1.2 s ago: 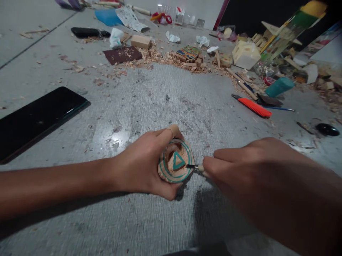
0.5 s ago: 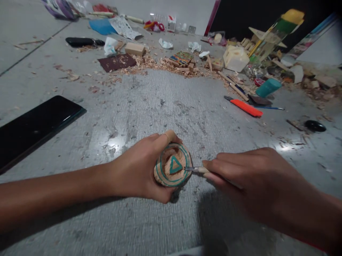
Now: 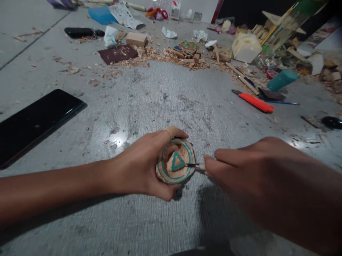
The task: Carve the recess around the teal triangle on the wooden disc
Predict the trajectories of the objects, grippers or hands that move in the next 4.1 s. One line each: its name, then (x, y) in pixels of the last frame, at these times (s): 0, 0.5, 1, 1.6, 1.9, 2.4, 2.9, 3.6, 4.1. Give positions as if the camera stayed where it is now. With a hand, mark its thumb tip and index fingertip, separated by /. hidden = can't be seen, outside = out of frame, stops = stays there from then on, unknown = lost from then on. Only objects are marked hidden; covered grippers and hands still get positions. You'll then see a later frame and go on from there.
wooden disc with teal triangle: (176, 162) (177, 163) (177, 163) (179, 160) (176, 159) (176, 159) (178, 155) (169, 131) (162, 111)
wooden-handled carving tool: (202, 167) (221, 170) (209, 166) (221, 175) (205, 164) (203, 163) (231, 137) (226, 126) (210, 158)
left hand: (174, 186)/(188, 141) (175, 189)/(189, 146) (176, 188)/(189, 146) (179, 187)/(190, 141) (179, 184)/(189, 140) (178, 183)/(188, 139) (184, 182)/(190, 135) (150, 101)/(179, 101) (160, 126)/(177, 89)
right hand: (226, 178)/(226, 191) (221, 173)/(217, 175) (212, 168)/(212, 174) (209, 170)/(203, 169) (195, 165)/(190, 162) (195, 161)/(192, 163) (212, 137)/(209, 134) (217, 131)/(209, 124) (212, 158)/(197, 154)

